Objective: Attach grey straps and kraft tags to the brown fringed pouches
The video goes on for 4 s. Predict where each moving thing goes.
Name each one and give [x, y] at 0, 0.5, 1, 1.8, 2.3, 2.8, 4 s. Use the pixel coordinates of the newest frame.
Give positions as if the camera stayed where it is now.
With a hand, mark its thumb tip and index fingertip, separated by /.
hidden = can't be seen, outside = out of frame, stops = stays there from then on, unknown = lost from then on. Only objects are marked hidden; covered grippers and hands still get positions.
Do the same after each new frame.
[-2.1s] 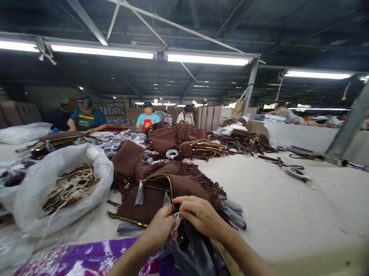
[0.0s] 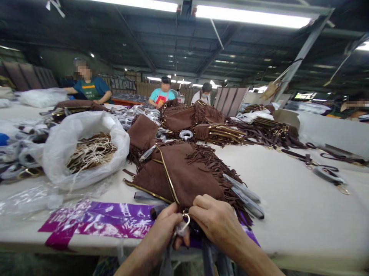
brown fringed pouch: [189, 176] [188, 175] [188, 175] [188, 175] [188, 174] [188, 175] [185, 170]
plastic-wrapped grey strap: [170, 255] [178, 250] [178, 247] [187, 245] [187, 245] [184, 244] [179, 241]
left hand: [187, 216]/[192, 211] [185, 214]/[189, 212] [190, 219]/[191, 214] [193, 219]/[190, 213] [188, 219]/[185, 221] [181, 217]/[181, 227] [177, 209]/[179, 214]
right hand: [189, 211]/[195, 222] [190, 216]/[192, 223] [190, 213]/[192, 221] [190, 213]/[192, 222] [187, 214]/[190, 221] [194, 216]/[192, 221] [177, 201]/[180, 212]

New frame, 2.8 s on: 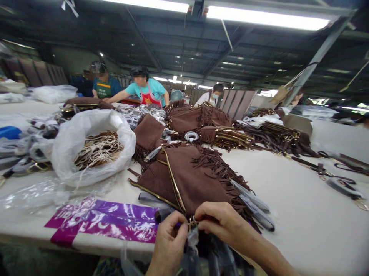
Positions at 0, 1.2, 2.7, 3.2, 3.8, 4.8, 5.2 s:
kraft tag with white string: hidden hidden [189, 200] [184, 213] [188, 214] [204, 191] [217, 181]
kraft tag with white string: hidden hidden [175, 215] [175, 217] [176, 220] [183, 221] [182, 219]
left hand: [187, 224]/[187, 234] [183, 214]/[185, 219] [170, 219]/[167, 220] [178, 218]/[176, 221] [174, 211]/[182, 204] [174, 213]/[173, 221] [172, 211]/[172, 218]
right hand: [201, 223]/[199, 229] [183, 206]/[186, 218] [193, 201]/[196, 206] [186, 209]/[180, 214] [189, 218]/[192, 216] [204, 191]/[200, 200] [219, 182]/[213, 190]

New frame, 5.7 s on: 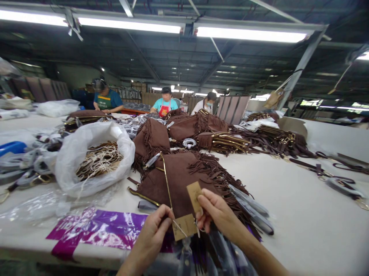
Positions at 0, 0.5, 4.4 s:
kraft tag with white string: [195, 196] [209, 167] [90, 172]
left hand: [173, 217]/[172, 225] [172, 215]/[168, 220] [94, 201]/[105, 198]
right hand: [202, 191]/[202, 201] [214, 168]/[215, 178] unknown

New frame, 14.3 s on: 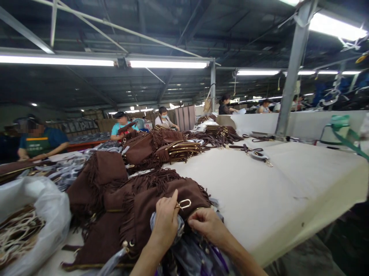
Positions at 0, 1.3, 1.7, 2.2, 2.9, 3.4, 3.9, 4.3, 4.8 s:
coiled grey strap with gold clasp: [167, 225] [172, 230] [173, 230] [176, 249] [185, 252] [186, 257] [188, 258] stops
left hand: [176, 206]/[181, 192] [176, 207]/[183, 212] [175, 204]/[179, 210] [186, 205]/[187, 212] [199, 214]/[196, 217] [191, 212]/[190, 216] [192, 214]/[192, 220] stops
right hand: [191, 224]/[190, 228] [187, 217]/[189, 226] [188, 216]/[188, 223] [199, 213]/[202, 220] [195, 207]/[195, 210] [196, 210]/[197, 213] [195, 212]/[194, 213] [196, 210]/[195, 213] [194, 211]/[195, 219]

